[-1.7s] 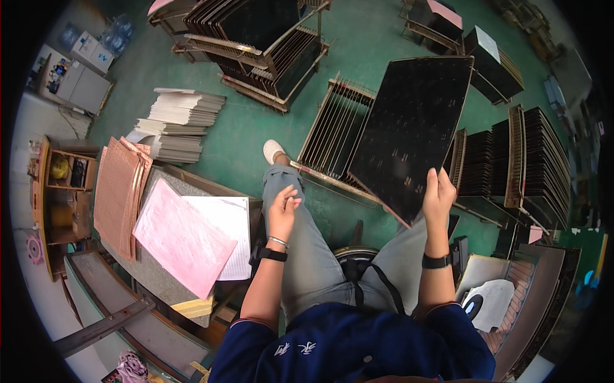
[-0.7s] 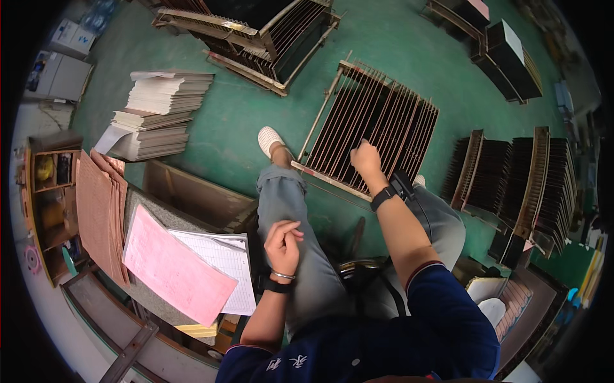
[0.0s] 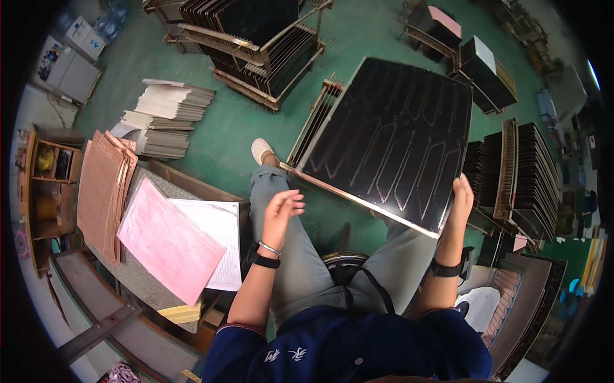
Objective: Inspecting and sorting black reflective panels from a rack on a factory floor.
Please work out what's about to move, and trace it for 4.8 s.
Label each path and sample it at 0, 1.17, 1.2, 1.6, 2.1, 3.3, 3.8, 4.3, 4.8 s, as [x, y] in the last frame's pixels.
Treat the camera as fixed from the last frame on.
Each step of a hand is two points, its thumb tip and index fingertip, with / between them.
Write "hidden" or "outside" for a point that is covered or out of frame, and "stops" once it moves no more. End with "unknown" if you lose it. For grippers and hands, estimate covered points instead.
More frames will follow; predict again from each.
black circuit panel with copper traces: [391, 142] [384, 222] [384, 221] [381, 251] [370, 242] [340, 170] [356, 175] [418, 138] [371, 134]
left hand: [294, 200]/[301, 193] [256, 231]/[267, 216] [254, 230]/[266, 215] [263, 241]/[261, 233] [253, 230]/[263, 208] [272, 246]/[268, 214] [283, 244]/[280, 211] [270, 204]/[273, 195] [262, 209]/[267, 203]
right hand: [452, 180]/[445, 172] [480, 236]/[470, 219] [479, 235]/[470, 219] [480, 233]/[484, 227] [476, 228]/[462, 209] [411, 262]/[413, 229] [436, 247]/[426, 227] [429, 183]/[425, 176] [364, 162]/[373, 151]

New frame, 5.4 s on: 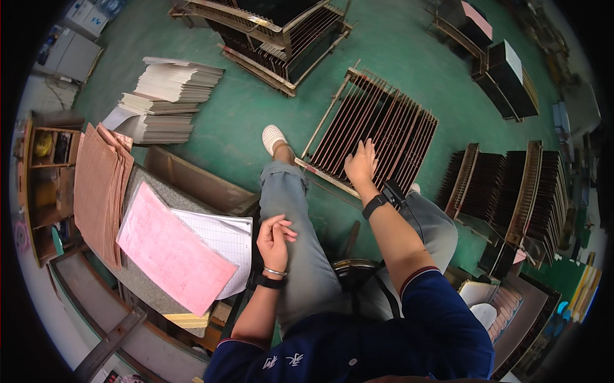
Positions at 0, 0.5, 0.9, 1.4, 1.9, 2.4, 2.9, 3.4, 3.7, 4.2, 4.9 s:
black circuit panel with copper traces: hidden hidden [376, 122] [420, 160] [401, 240] [407, 258] [406, 273] [393, 278] [386, 256] [382, 214] [398, 236]
left hand: [277, 222]/[283, 217] [278, 223]/[283, 217] [282, 220]/[287, 213] [350, 250]/[354, 229] [291, 272]/[297, 249] [279, 269]/[285, 244] [275, 291]/[279, 284] [273, 272]/[296, 257] [259, 277]/[279, 260] [318, 292]/[308, 252] [310, 260]/[313, 231]
right hand: [351, 156]/[362, 141] [345, 160]/[356, 150] [368, 160]/[370, 160] [446, 254]/[441, 234] [489, 262]/[485, 248] [489, 288]/[482, 260] [489, 269]/[492, 261] [494, 266]/[485, 247] [471, 257]/[463, 244] [476, 268]/[473, 247] [455, 287]/[448, 263]

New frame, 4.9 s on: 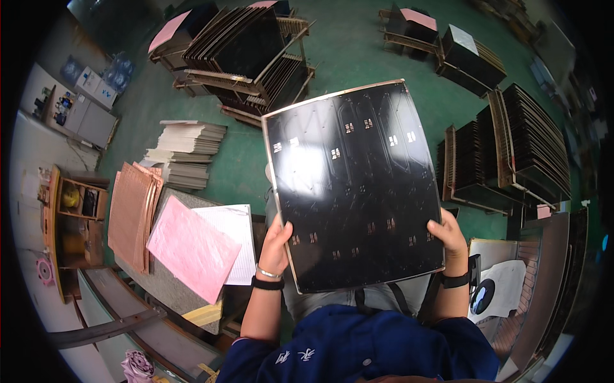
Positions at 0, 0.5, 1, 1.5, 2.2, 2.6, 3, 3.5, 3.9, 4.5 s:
black circuit panel with copper traces: [355, 187] [370, 127] [349, 130] [345, 133] hidden hidden hidden hidden hidden hidden
black circuit panel with copper traces: hidden hidden hidden hidden [344, 143] [358, 129] [325, 139] [339, 179] [354, 188] [353, 191]
left hand: [291, 222]/[294, 204] [290, 215]/[295, 210] [284, 219]/[290, 213] [284, 220]/[290, 214] [284, 223]/[291, 217] [285, 217]/[291, 214] [315, 205]/[314, 188] [258, 224]/[269, 213] [252, 225]/[263, 211] [249, 232]/[251, 222]
right hand: [432, 221]/[420, 206] [380, 155]/[385, 145] [347, 148]/[354, 136] [345, 147]/[353, 135] [331, 162]/[336, 164] [390, 136]/[388, 140] [391, 200]/[383, 190] [464, 182]/[452, 166] [467, 197]/[457, 176] [456, 192]/[456, 179]

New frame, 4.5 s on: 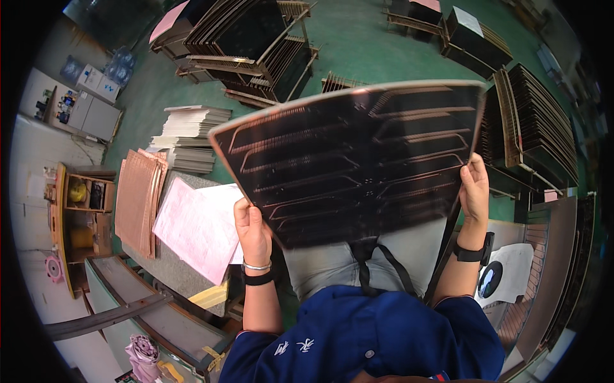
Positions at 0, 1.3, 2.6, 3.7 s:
black circuit panel with copper traces: [357, 163] [320, 137] [357, 105] [343, 115]
left hand: [253, 207]/[255, 197] [280, 201]/[277, 180] [294, 193]/[298, 186] [293, 198]/[298, 194]
right hand: [463, 166]/[462, 153] [434, 176]/[426, 159] [370, 129]/[373, 126] [339, 134]/[345, 125]

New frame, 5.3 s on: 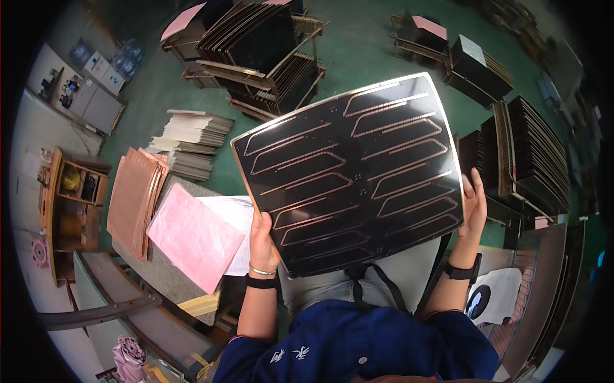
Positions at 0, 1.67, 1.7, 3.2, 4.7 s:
black circuit panel with copper traces: [352, 175] [333, 152] [332, 153] [385, 130] hidden
left hand: [269, 212]/[270, 193] [300, 224]/[292, 198] [298, 223]/[290, 197] [161, 277]/[165, 299] [287, 212]/[292, 203]
right hand: [478, 184]/[468, 167] [431, 208]/[423, 186] [436, 207]/[427, 187] [394, 150]/[398, 158] [329, 155]/[335, 154]

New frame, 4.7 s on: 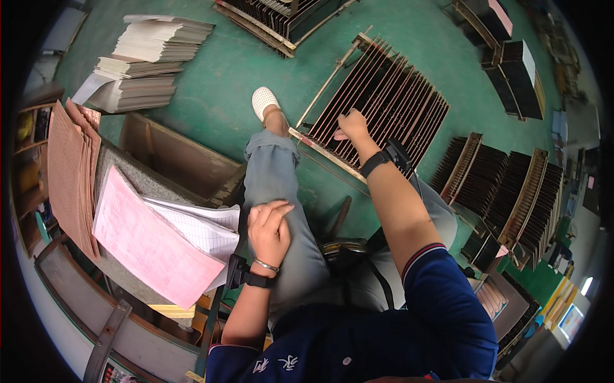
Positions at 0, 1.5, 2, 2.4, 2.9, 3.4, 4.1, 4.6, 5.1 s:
black circuit panel with copper traces: [366, 101] [409, 225] [401, 237] [400, 263] [404, 273] [380, 240] [403, 211] [453, 174] [394, 110]
left hand: [281, 217]/[290, 208] [294, 264]/[296, 240] [280, 262]/[292, 242] [257, 265]/[264, 252] [284, 282]/[276, 271] [257, 271]/[279, 248] [297, 271]/[294, 230] [283, 196]/[285, 179] [274, 200]/[284, 194]
right hand: [342, 116]/[347, 114] [485, 257]/[490, 239] [481, 264]/[488, 245] [488, 273]/[488, 250] [481, 266]/[487, 262] [463, 256]/[457, 238] [459, 276]/[455, 252] [469, 232]/[466, 216] [388, 133]/[394, 131]

